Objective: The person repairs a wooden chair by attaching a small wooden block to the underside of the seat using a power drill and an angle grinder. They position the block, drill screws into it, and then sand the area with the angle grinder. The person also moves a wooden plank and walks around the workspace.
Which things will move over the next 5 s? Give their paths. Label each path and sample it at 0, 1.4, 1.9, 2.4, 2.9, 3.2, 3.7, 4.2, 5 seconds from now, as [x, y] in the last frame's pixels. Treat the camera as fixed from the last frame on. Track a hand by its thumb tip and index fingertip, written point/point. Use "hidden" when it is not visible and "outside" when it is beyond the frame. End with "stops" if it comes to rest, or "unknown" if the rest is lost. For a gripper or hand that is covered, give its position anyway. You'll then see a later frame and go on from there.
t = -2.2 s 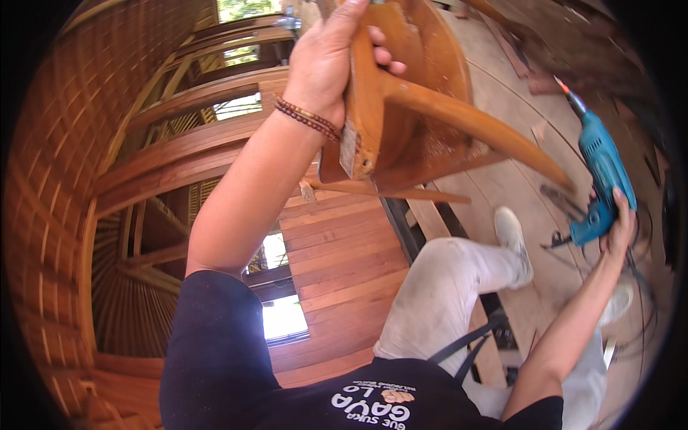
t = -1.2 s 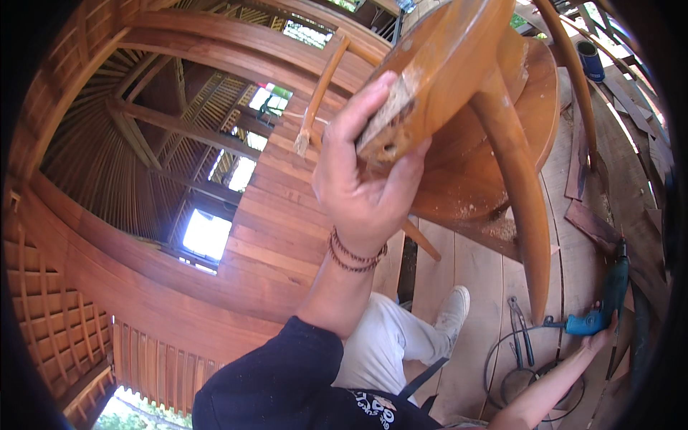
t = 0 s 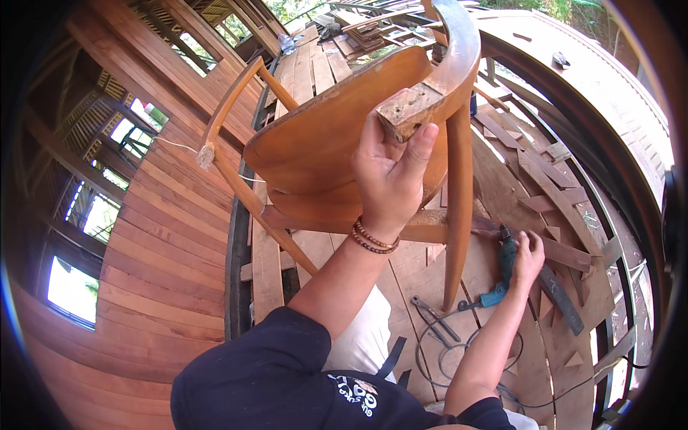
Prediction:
left hand: [432, 129]/[413, 99] [432, 154]/[438, 140] [423, 154]/[430, 139] [437, 159]/[443, 139] [443, 145]/[450, 162] [401, 135]/[425, 171] [429, 149]/[430, 172] [327, 342]/[345, 341] unknown
right hand: [524, 232]/[527, 230] [540, 224]/[538, 219] [530, 219]/[528, 216] [559, 219]/[558, 213] [517, 360]/[522, 354] outside outside unknown

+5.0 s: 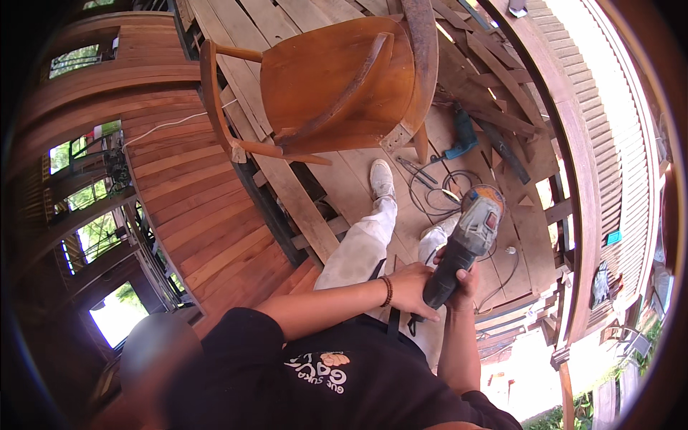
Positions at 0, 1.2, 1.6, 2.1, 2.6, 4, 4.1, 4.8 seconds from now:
black and grey angle grinder: [464, 243] [425, 234] [426, 230] [390, 218] [386, 205] [385, 206] stops
left hand: [434, 317]/[440, 279] [389, 272]/[389, 250] [396, 273]/[393, 248] [366, 288]/[371, 249] [368, 276]/[370, 239] [362, 276]/[366, 242] [359, 277]/[362, 242] [355, 275]/[360, 240]
right hand: [461, 272]/[451, 242] [429, 230]/[426, 239] [434, 224]/[433, 227] [363, 226]/[373, 222] [362, 210]/[372, 208] [357, 210]/[367, 210] [353, 212]/[362, 210] [353, 215]/[362, 213]

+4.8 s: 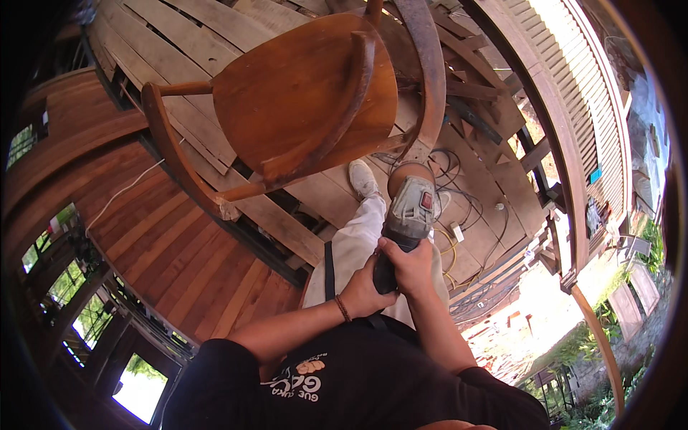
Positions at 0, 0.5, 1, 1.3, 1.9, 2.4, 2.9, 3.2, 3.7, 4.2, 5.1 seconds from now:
black and grey angle grinder: [406, 224] [407, 222] [415, 216] [421, 217] [466, 215] [573, 236] [599, 177] [591, 167] [592, 167] [593, 171] [595, 187]
left hand: [397, 293]/[387, 257] [395, 292]/[386, 255] [402, 290]/[392, 252] [401, 290]/[392, 252] [428, 270]/[413, 242] [522, 280]/[520, 262] [454, 247]/[447, 233] [378, 265]/[368, 265] [411, 255]/[408, 256] [393, 279]/[393, 282] [304, 309]/[309, 309]
right hand: [383, 240]/[389, 234] [383, 238]/[388, 230] [390, 231]/[395, 226] [396, 228]/[401, 224] [440, 217]/[448, 216] [558, 259]/[543, 222] [583, 176]/[588, 178] [578, 165]/[585, 167] [577, 173]/[587, 170] [578, 188]/[590, 181] [451, 205]/[451, 206]

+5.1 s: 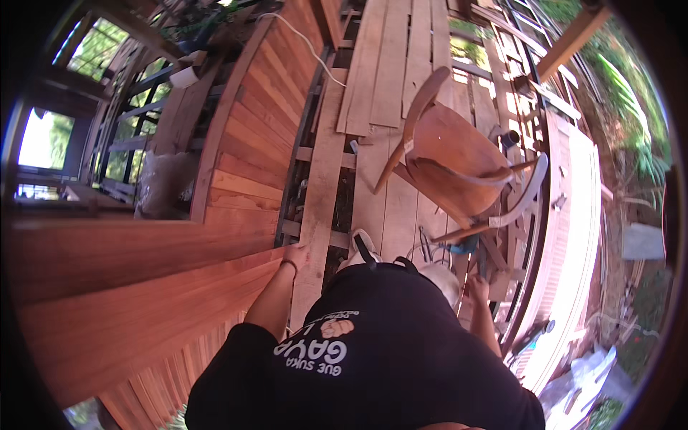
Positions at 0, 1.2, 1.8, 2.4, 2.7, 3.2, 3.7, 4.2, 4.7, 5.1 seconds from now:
left hand: [309, 248]/[309, 253] [322, 157]/[326, 160] [312, 155]/[313, 161] [214, 151]/[212, 153] [213, 152]/[215, 159] [219, 152]/[219, 156] stops
right hand: [466, 273]/[465, 275] [440, 249]/[437, 254] [426, 257]/[425, 263] [357, 114]/[365, 117] [262, 60]/[265, 56] [248, 62]/[252, 58] stops

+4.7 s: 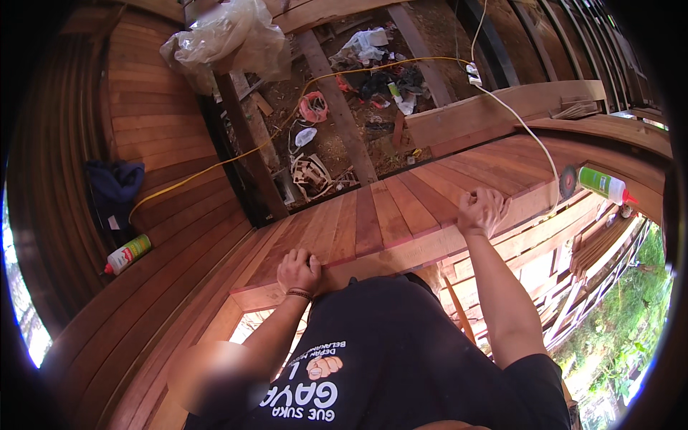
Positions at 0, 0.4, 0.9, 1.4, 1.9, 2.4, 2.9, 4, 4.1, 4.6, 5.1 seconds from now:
left hand: [313, 257]/[310, 258] [314, 258]/[311, 259] [317, 260]/[311, 260] [319, 261]/[314, 261] [319, 261]/[314, 262] [319, 259]/[314, 260] [321, 256]/[315, 257] [306, 251]/[306, 250] [304, 250]/[305, 247] [292, 228]/[287, 223] [508, 197]/[504, 194]
right hand: [471, 195]/[473, 197] [472, 196]/[474, 199] [474, 198]/[477, 198] [476, 199]/[480, 198] [477, 198]/[481, 198] [476, 194]/[480, 195] [477, 190]/[481, 192] [466, 190]/[471, 188] [463, 189]/[471, 187] [446, 290]/[452, 286] [471, 314]/[469, 313]

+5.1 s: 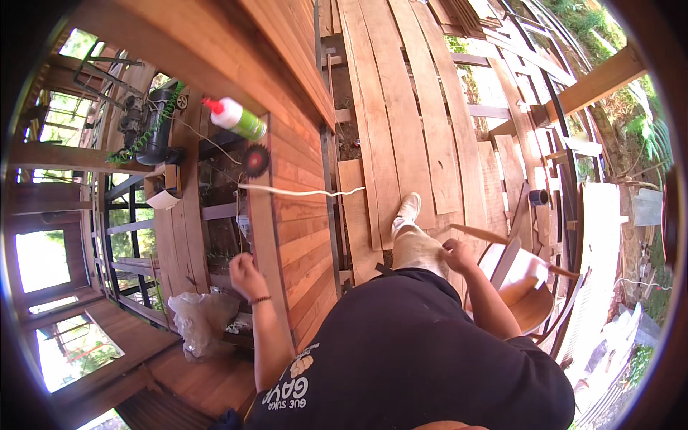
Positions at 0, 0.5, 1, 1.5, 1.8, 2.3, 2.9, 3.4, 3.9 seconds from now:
left hand: [247, 258]/[249, 258] [327, 209]/[326, 214] [331, 113]/[332, 116] [330, 36]/[330, 40] [342, 24]/[343, 29] [317, 16]/[318, 19] outside outside outside
right hand: [444, 249]/[448, 246] [502, 202]/[499, 206] [480, 156]/[479, 162] [466, 103]/[466, 109] [477, 68]/[477, 74] [442, 16]/[443, 20] outside outside outside

